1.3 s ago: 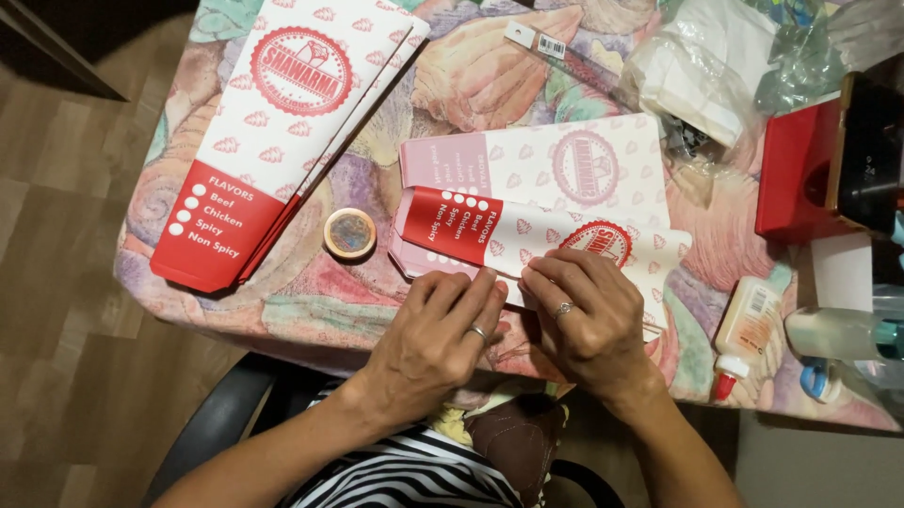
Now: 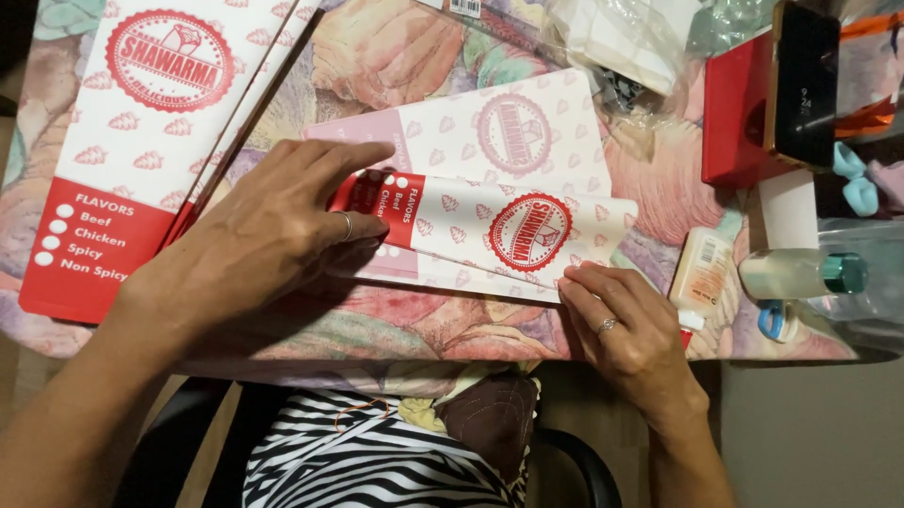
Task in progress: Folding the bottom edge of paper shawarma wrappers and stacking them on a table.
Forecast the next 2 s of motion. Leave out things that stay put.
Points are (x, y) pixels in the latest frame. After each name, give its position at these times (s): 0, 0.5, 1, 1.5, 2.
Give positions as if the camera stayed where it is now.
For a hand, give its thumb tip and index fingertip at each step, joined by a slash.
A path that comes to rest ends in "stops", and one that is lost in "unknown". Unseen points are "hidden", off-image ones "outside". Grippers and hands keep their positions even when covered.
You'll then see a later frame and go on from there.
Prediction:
left hand: (337, 223)/(390, 219) (361, 234)/(356, 256) (352, 220)/(361, 240) (380, 232)/(388, 246) (402, 246)/(389, 255)
right hand: (569, 296)/(564, 282) (564, 295)/(567, 281) (575, 297)/(579, 285) (579, 283)/(585, 278) (586, 298)/(576, 283)

